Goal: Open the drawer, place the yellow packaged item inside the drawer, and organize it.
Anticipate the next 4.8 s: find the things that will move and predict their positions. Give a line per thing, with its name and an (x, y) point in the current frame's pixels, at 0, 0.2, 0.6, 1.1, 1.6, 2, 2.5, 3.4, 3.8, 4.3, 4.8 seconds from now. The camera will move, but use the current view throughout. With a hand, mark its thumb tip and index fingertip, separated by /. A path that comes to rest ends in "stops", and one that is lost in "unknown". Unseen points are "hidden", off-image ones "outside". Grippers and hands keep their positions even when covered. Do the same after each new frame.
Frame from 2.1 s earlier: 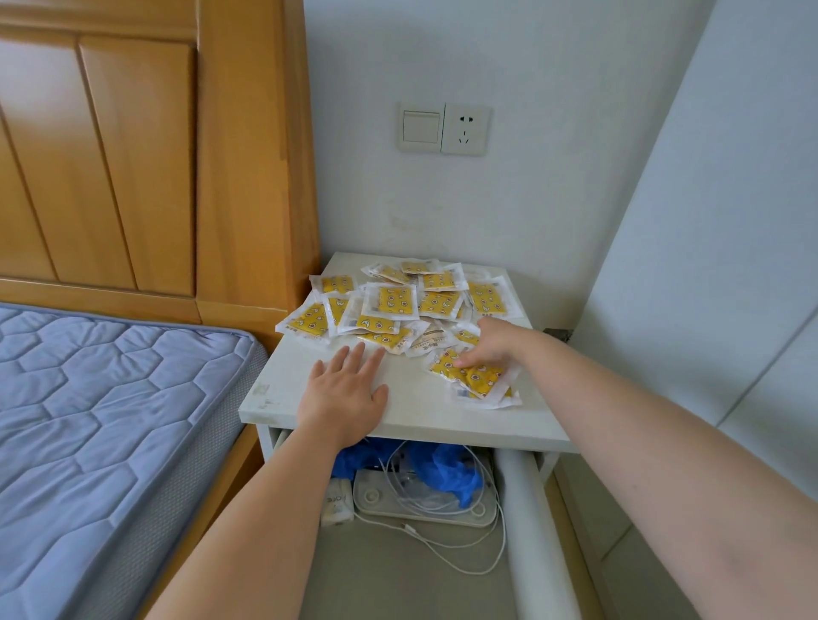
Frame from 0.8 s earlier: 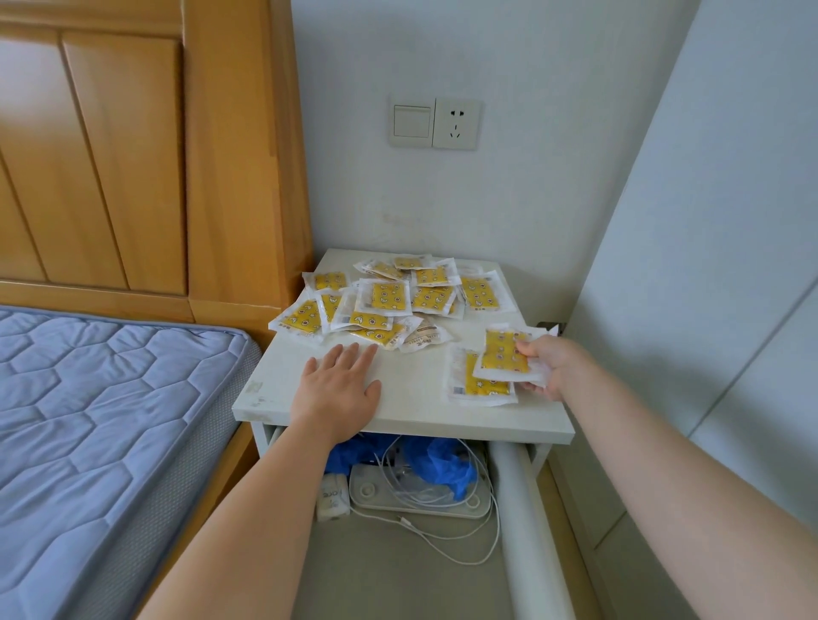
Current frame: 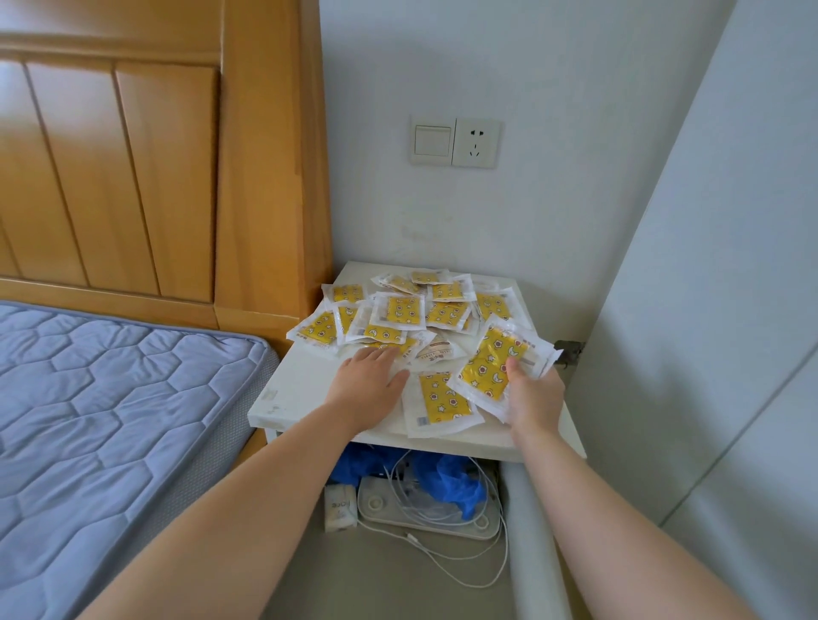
stack of yellow packets: (493, 364) (493, 362) (495, 362) (513, 357) (500, 368) (498, 380) (490, 392) (438, 589) outside outside outside
stack of yellow packets: (399, 345) (407, 345) (415, 339) (437, 382) (446, 389) (458, 404) (457, 428) (329, 548) (323, 519) (323, 521) (323, 528)
left hand: (402, 366)/(397, 341) (409, 355)/(397, 352) (388, 348)/(401, 348) (426, 393)/(417, 404) (444, 394)/(413, 357) (450, 407)/(408, 371) (433, 428)/(439, 463) (326, 534)/(325, 531) (317, 509)/(317, 503) stops
right hand: (511, 356)/(516, 350) (512, 356)/(518, 349) (510, 356)/(517, 349) (520, 359)/(521, 351) (508, 371)/(499, 368) (502, 378)/(498, 378) (499, 386)/(499, 386) (444, 585)/(441, 582) outside outside outside

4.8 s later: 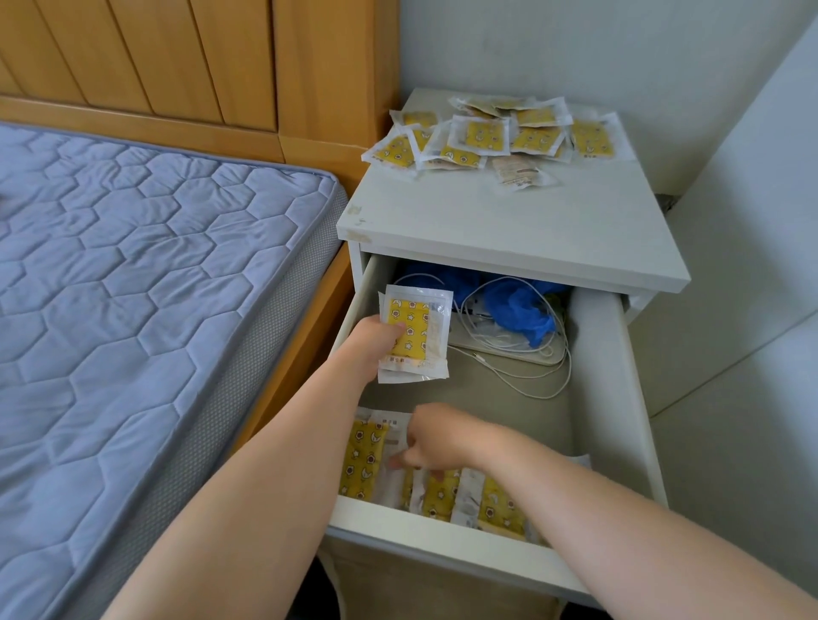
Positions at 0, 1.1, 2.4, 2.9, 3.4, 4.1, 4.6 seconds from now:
stack of yellow packets: (412, 331) (456, 427) (436, 479) (436, 479) hidden hidden hidden
yellow packet: (459, 156) (459, 156) (459, 156) (459, 156) (459, 156) (459, 156) (503, 155)
stack of yellow packets: (395, 151) (395, 151) (395, 151) (395, 151) (395, 151) (424, 167) (418, 169)
yellow packet: (422, 138) (422, 138) (422, 138) (422, 138) (422, 138) (447, 161) (452, 168)
left hand: (405, 323)/(403, 321) (392, 414)/(414, 391) (418, 406)/(433, 370) (453, 243)/(467, 236) (437, 189)/(407, 149) (444, 193)/(447, 189) (458, 205)/(457, 169)
right hand: (382, 459)/(424, 471) (469, 398)/(473, 397) (459, 399)/(461, 380) (522, 263)/(508, 263) (512, 196)/(541, 159) (505, 195)/(524, 158) (511, 189)/(499, 179)

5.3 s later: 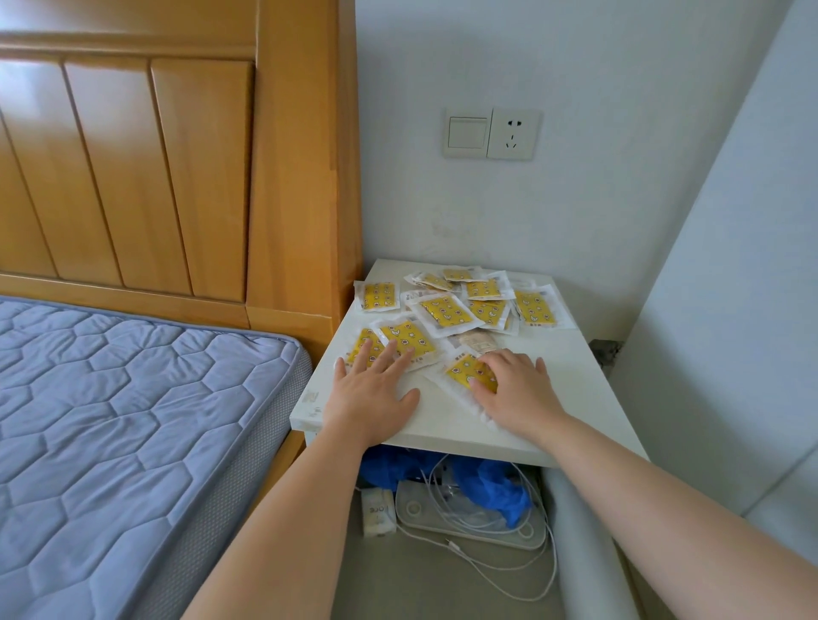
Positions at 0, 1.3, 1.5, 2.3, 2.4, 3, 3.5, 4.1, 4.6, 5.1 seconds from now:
yellow packet: (470, 375) (520, 407) (520, 407) (520, 407) (551, 429) hidden hidden hidden hidden hidden
stack of yellow packets: (478, 343) (556, 309) (502, 376) (505, 398) (504, 384) (528, 360) (527, 360) (530, 395) (534, 486) (503, 563)
stack of yellow packets: (364, 348) (364, 348) (364, 348) (364, 348) (364, 348) (382, 350) (410, 369) (386, 378) (440, 510) (413, 594)
yellow packet: (409, 340) (409, 340) (409, 340) (409, 340) (409, 340) (428, 360) (466, 377) stops
left hand: (417, 383)/(412, 342) (415, 382)/(410, 349) (415, 383)/(411, 350) (416, 383)/(411, 349) (415, 383)/(411, 350) (411, 345)/(359, 328) (420, 372)/(371, 349) (405, 383)/(332, 336) (455, 521)/(454, 462) (428, 579)/(427, 554)
right hand: (472, 375)/(476, 357) (574, 339)/(578, 324) (536, 385)/(515, 365) (486, 407)/(520, 382) (486, 385)/(520, 375) (533, 354)/(539, 361) (531, 354)/(538, 359) (523, 389)/(516, 382) (526, 479)/(510, 464) (497, 549)/(486, 536)

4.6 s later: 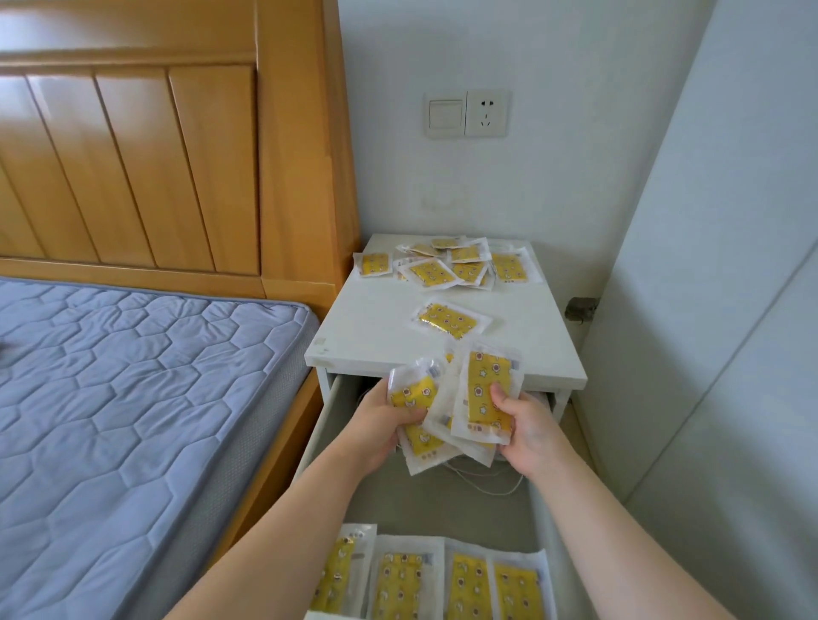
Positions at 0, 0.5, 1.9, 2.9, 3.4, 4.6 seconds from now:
stack of yellow packets: (487, 390) (463, 449) (352, 500) (362, 495) stops
stack of yellow packets: (419, 413) (404, 477) (358, 415) (438, 490) (439, 501) (409, 502)
left hand: (429, 416)/(430, 379) (412, 463)/(413, 450) (346, 398)/(341, 388) (377, 465)/(385, 451) (390, 508)/(395, 463) (419, 383)/(428, 380)
right hand: (484, 388)/(473, 379) (466, 443)/(458, 437) (365, 517)/(389, 513) (462, 497)/(452, 496) (461, 501)/(459, 499) (467, 397)/(467, 406)

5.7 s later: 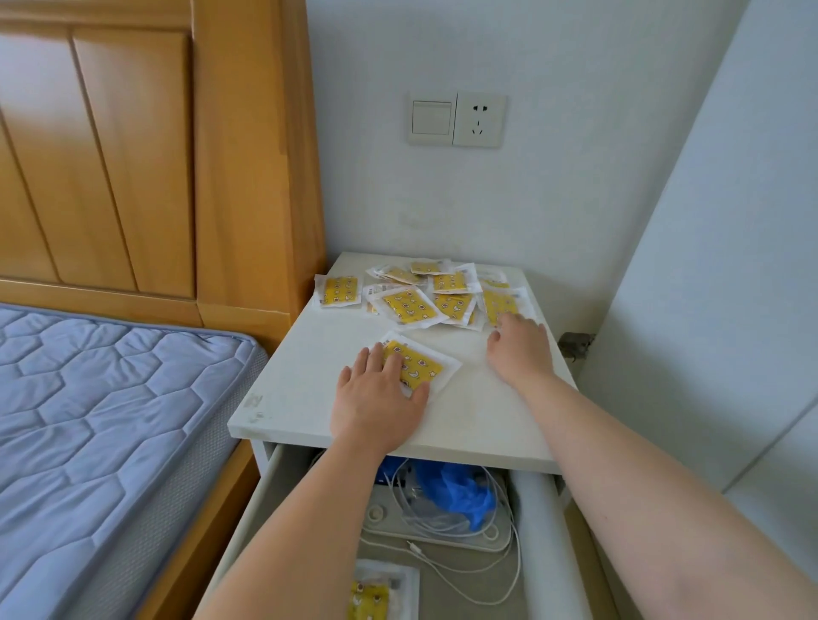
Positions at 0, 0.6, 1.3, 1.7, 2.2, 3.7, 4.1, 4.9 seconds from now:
yellow packet: (414, 364) (430, 373) (451, 399) stops
stack of yellow packets: (502, 307) (513, 383) (463, 353) (431, 372) (425, 370) stops
yellow packet: (452, 307) (452, 307) (452, 307) (452, 307) (454, 307) (488, 354) (488, 354) hidden
stack of yellow packets: hidden (499, 293) (499, 293) (499, 293) (499, 293) (543, 322) (504, 345) (527, 349)
left hand: (423, 375)/(400, 346) (408, 382)/(417, 351) (400, 362)/(398, 325) (430, 383)/(419, 346) (414, 379)/(424, 345) (437, 390)/(416, 342) (437, 389)/(416, 343) (420, 379)/(406, 325)
right hand: (500, 328)/(502, 324) (522, 367)/(533, 344) (488, 325)/(487, 304) (490, 340)/(478, 325) (462, 316)/(465, 314) (559, 321)/(567, 309) (501, 336)/(499, 338) (514, 345)/(520, 344)

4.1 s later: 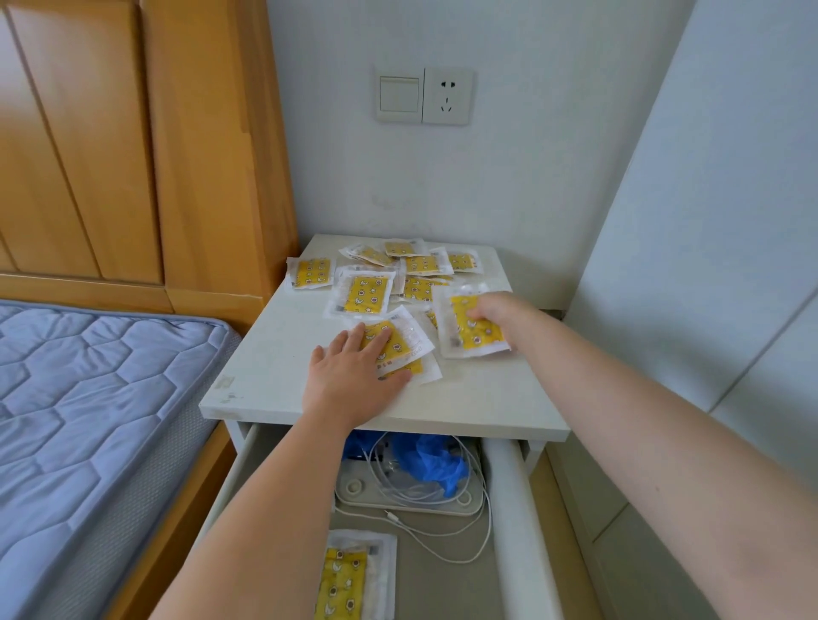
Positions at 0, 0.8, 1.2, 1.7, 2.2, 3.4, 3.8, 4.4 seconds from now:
yellow packet: (419, 369) (419, 369) (419, 369) (419, 369) (423, 380) (407, 452) (339, 606) hidden
stack of yellow packets: (390, 341) (390, 341) (385, 345) (397, 349) (407, 354) (404, 387) (331, 530) (284, 504)
stack of yellow packets: (473, 321) (494, 323) (465, 336) (488, 335) (490, 332) (499, 383) (453, 479) (416, 544)
left hand: (407, 364)/(387, 321) (390, 355)/(376, 303) (367, 334)/(344, 311) (403, 341)/(366, 318) (393, 350)/(366, 321) (416, 392)/(410, 380) (345, 528)/(348, 515) (283, 495)/(287, 488)
right hand: (470, 312)/(469, 314) (481, 321)/(488, 319) (459, 334)/(453, 325) (485, 327)/(476, 319) (486, 325)/(474, 315) (493, 371)/(487, 350) (456, 465)/(440, 441) (412, 537)/(417, 529)

